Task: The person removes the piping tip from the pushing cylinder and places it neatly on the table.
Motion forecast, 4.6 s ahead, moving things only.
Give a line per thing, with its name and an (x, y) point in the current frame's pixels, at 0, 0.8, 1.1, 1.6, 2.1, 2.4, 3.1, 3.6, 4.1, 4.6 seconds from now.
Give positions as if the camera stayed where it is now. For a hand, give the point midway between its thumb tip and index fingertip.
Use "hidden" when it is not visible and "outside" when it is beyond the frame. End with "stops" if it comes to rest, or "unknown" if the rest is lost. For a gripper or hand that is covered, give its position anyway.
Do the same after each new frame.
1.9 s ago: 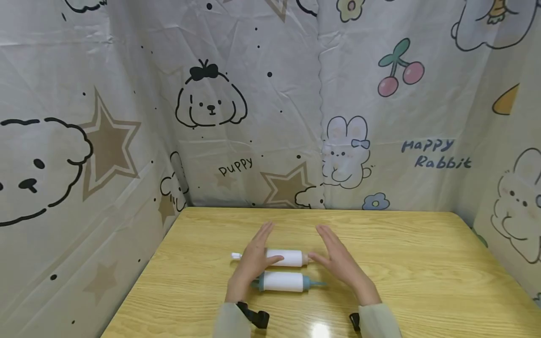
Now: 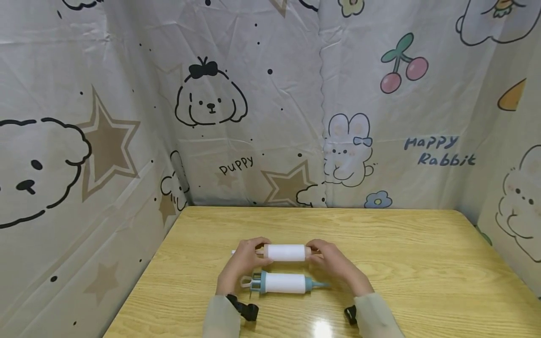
white piping cylinder with pink plunger cap: (285, 253) (302, 253) (312, 253) (318, 253) (317, 252) (317, 253) (317, 253) stops
pink screw ring: (309, 253) (326, 253) (337, 254) (343, 255) (342, 253) stops
slender pink piping tip: (316, 253) (336, 254) (347, 255) (354, 256) hidden hidden hidden (352, 254) stops
left hand: (272, 250) (287, 248) (296, 249) stops
right hand: (304, 250) (321, 251) (331, 252) (339, 252) (342, 245) (341, 250) (338, 255) (336, 252) (336, 250) (339, 245)

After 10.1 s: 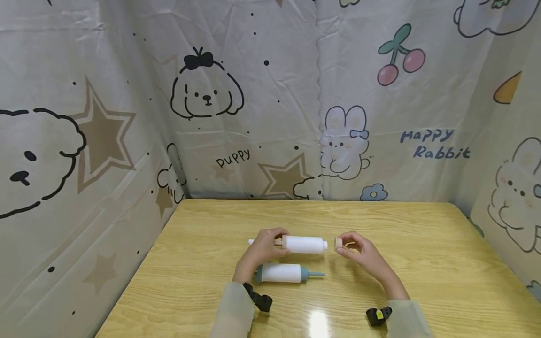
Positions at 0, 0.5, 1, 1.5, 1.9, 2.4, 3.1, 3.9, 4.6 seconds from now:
pink screw ring: (339, 243) (339, 244) (338, 244) (338, 244) (338, 245) (332, 245) (319, 249) (314, 246) (316, 252)
slender pink piping tip: (351, 246) (350, 247) (350, 247) (349, 247) (349, 246) (343, 246) (334, 249) (323, 253) (322, 253)
left hand: (290, 241) (289, 244) (287, 246) (287, 246) (288, 241) (298, 238) (314, 247) (311, 244) (312, 252)
right hand: (335, 241) (335, 242) (335, 243) (335, 243) (335, 243) (329, 244) (317, 248) (324, 246) (322, 253)

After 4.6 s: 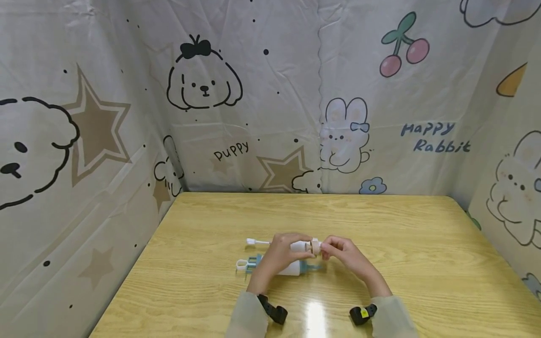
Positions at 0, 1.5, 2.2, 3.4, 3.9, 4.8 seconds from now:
pink screw ring: (315, 246) (327, 244) (351, 244) (380, 248) (382, 252) (385, 256)
slender pink piping tip: (321, 247) (314, 242) (326, 242) (344, 245) (351, 246) (356, 252)
left hand: (312, 246) (308, 241) (323, 239) (344, 241) (350, 243) (355, 250)
right hand: (321, 247) (323, 241) (347, 242) (376, 245) (377, 248) (378, 255)

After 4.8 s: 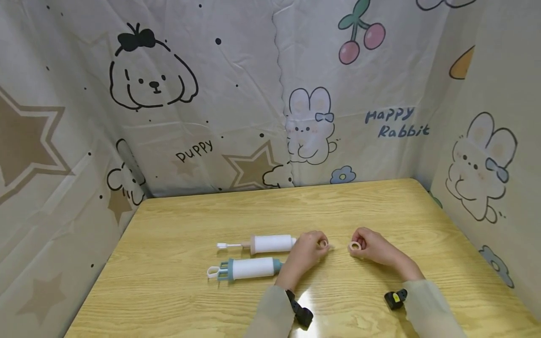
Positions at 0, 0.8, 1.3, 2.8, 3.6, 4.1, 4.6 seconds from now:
left hand: (326, 244) (322, 248) (322, 248) (266, 240) (235, 264) stops
right hand: (349, 245) (349, 245) (349, 245) (289, 249) (273, 264) stops

